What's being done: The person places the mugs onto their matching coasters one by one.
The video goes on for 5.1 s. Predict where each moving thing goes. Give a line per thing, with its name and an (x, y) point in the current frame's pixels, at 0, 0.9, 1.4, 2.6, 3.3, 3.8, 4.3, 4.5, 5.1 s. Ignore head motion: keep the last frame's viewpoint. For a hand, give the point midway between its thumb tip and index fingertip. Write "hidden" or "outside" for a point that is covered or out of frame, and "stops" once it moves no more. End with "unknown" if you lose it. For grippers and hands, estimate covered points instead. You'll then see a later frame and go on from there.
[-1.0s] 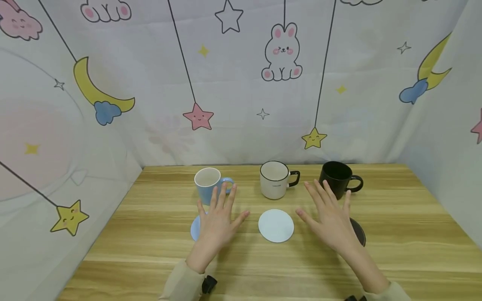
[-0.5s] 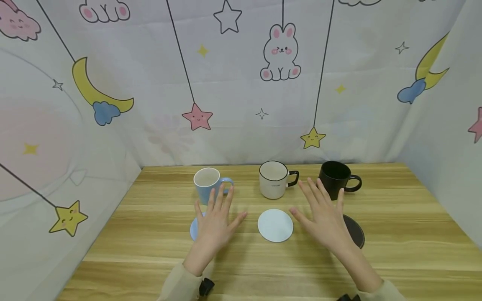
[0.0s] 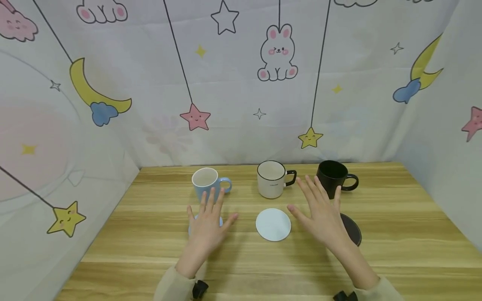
left hand: (227, 200) (214, 205) (210, 210) (201, 225) (197, 227) stops
right hand: (288, 191) (280, 190) (274, 187) (254, 186) (242, 185) (235, 183) (229, 181) (228, 181) (225, 181)

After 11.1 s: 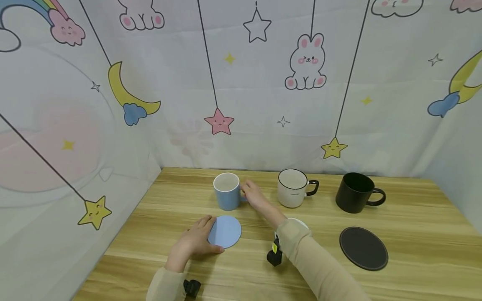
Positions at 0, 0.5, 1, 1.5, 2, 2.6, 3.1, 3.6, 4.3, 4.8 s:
blue mug: (227, 191) (228, 192) (229, 194) (228, 195) (226, 197) (225, 200) (224, 205) (224, 211) (224, 215) (222, 218)
right hand: (238, 187) (239, 189) (239, 190) (240, 191) (239, 194) (239, 197) (240, 202) (239, 206) (239, 210) (238, 213)

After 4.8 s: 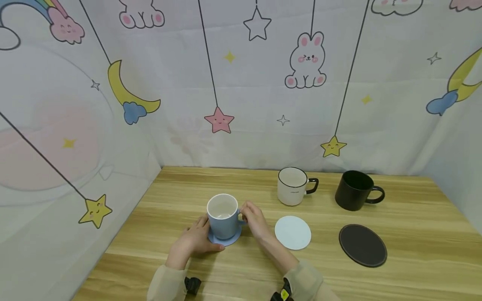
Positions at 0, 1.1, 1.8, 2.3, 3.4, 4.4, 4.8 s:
right hand: (238, 211) (238, 213) (237, 215) (234, 214) (234, 218) (252, 211) (262, 213)

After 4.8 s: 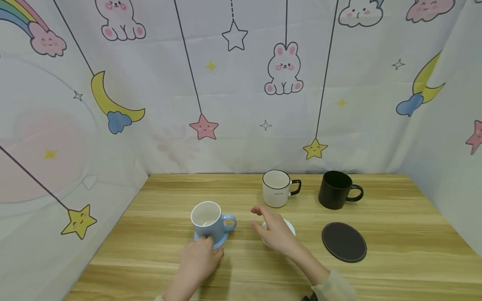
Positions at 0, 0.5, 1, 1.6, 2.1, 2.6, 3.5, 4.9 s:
left hand: (214, 248) (229, 245) (243, 237) (253, 232) (260, 230) (264, 229) stops
right hand: (247, 214) (257, 215) (267, 210) (275, 206) (279, 204) (282, 202) (287, 196) (294, 178)

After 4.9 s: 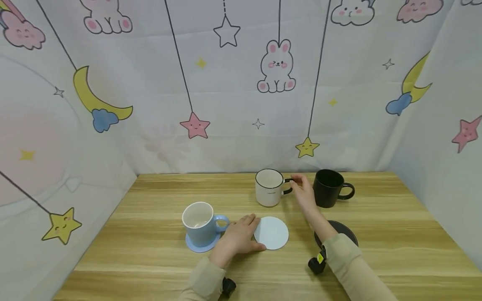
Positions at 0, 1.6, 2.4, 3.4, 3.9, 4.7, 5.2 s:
right hand: (287, 177) (282, 181) (282, 181) (283, 181) (284, 181) (291, 185) (292, 187)

